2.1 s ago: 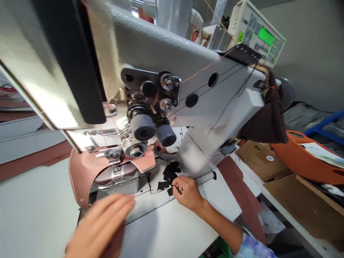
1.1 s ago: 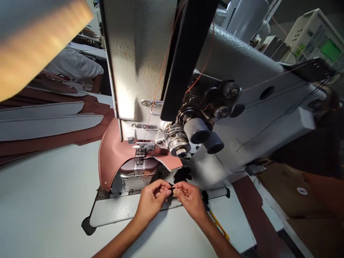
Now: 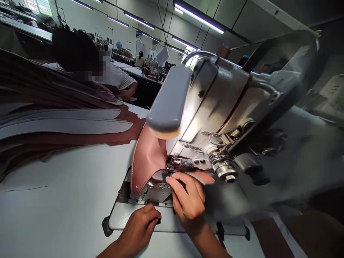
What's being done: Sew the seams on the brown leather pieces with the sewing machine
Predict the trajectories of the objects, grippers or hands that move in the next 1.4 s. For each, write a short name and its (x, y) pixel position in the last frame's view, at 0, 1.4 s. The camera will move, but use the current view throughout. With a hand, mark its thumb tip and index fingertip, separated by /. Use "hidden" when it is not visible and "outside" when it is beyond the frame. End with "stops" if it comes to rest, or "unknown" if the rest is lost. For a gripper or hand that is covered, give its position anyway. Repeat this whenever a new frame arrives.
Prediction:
curved brown leather piece: (149, 156) (143, 143)
small black fabric tab: (158, 221) (182, 206)
left hand: (156, 219)/(162, 224) (143, 191)/(162, 163)
right hand: (178, 186)/(169, 179) (186, 210)/(184, 201)

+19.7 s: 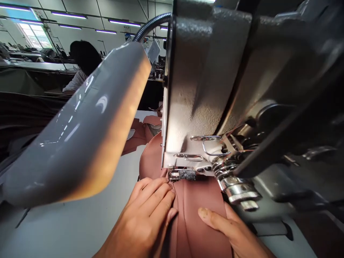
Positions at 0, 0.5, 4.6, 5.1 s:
curved brown leather piece: (188, 201) (188, 199) (189, 186) (194, 188)
left hand: (170, 205)/(181, 196) (165, 202)/(177, 193) (154, 192)/(170, 186) (159, 190)/(172, 187)
right hand: (200, 208)/(191, 197) (194, 211)/(188, 207) unknown

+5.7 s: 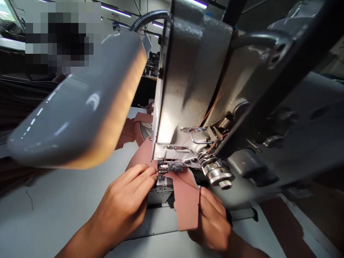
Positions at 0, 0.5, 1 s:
left hand: (143, 186)/(160, 179) (140, 191)/(157, 178) (136, 190)/(156, 181)
right hand: (192, 207)/(182, 211) (175, 193)/(164, 186) (173, 188)/(165, 185)

